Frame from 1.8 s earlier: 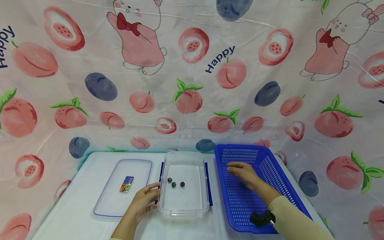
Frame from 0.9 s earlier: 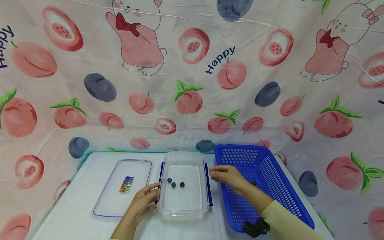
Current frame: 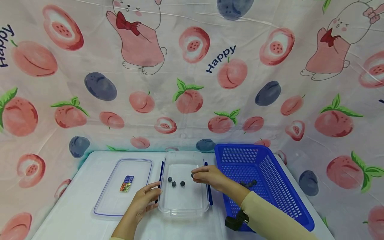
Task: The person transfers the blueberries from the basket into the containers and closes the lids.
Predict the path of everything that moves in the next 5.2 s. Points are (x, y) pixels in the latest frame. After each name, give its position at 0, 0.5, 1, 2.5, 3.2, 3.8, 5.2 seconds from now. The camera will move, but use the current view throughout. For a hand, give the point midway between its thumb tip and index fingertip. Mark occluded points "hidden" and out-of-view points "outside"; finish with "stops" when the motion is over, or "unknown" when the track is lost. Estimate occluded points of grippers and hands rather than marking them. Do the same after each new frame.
blueberry: (193, 175) (185, 175) (181, 174) (182, 178) (179, 176) stops
right hand: (194, 173) (186, 174) (182, 173) (184, 178) (195, 161) (248, 160) (255, 179)

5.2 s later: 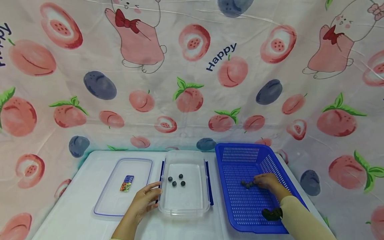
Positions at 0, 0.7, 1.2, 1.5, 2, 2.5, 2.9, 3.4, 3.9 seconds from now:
blueberry: (255, 182) (253, 179) hidden hidden hidden hidden (214, 168) (205, 167) (194, 170)
right hand: (256, 179) (254, 176) (247, 174) (240, 173) (229, 171) (220, 168) (214, 165) (206, 165) (195, 168)

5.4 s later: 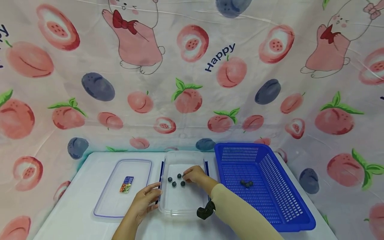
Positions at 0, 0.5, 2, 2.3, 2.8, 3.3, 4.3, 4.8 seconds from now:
right hand: (185, 177) (185, 179) (254, 173) (253, 178) (251, 182) (251, 182) (247, 170) (235, 169)

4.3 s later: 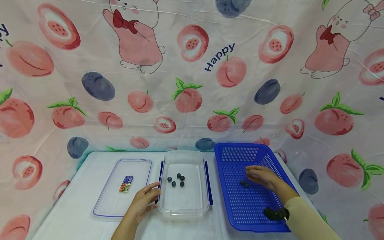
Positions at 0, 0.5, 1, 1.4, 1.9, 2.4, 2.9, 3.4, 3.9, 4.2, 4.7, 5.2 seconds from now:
blueberry: hidden hidden hidden (219, 170) (208, 170) (196, 170) (187, 175) (185, 175) (186, 179) (186, 181) (190, 178) (190, 178)
right hand: (247, 170) (234, 169) (226, 169) (220, 168) (210, 167) (198, 167) (189, 171) (186, 172) (187, 177) (186, 178) (194, 165) (242, 167)

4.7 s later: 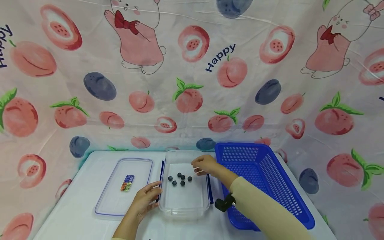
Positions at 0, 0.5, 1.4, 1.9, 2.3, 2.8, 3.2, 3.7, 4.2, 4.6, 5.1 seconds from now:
blueberry: (247, 185) (247, 185) (247, 186) (247, 186) (247, 183) (242, 179) (237, 176) (230, 174) (222, 171) (215, 166) (203, 169)
right hand: (195, 165) (243, 166) (248, 185) (247, 185) (248, 181) (242, 176) (237, 174) (230, 171) (223, 169) (217, 165) (205, 167)

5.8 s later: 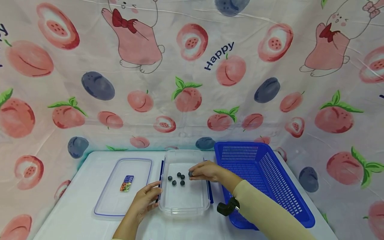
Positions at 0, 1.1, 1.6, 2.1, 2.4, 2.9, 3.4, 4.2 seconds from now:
blueberry: (191, 174) (185, 181) (184, 180) (187, 174) stops
right hand: (192, 172) (185, 179) (187, 178) (190, 168) (213, 157) (244, 169) (241, 180) (241, 179)

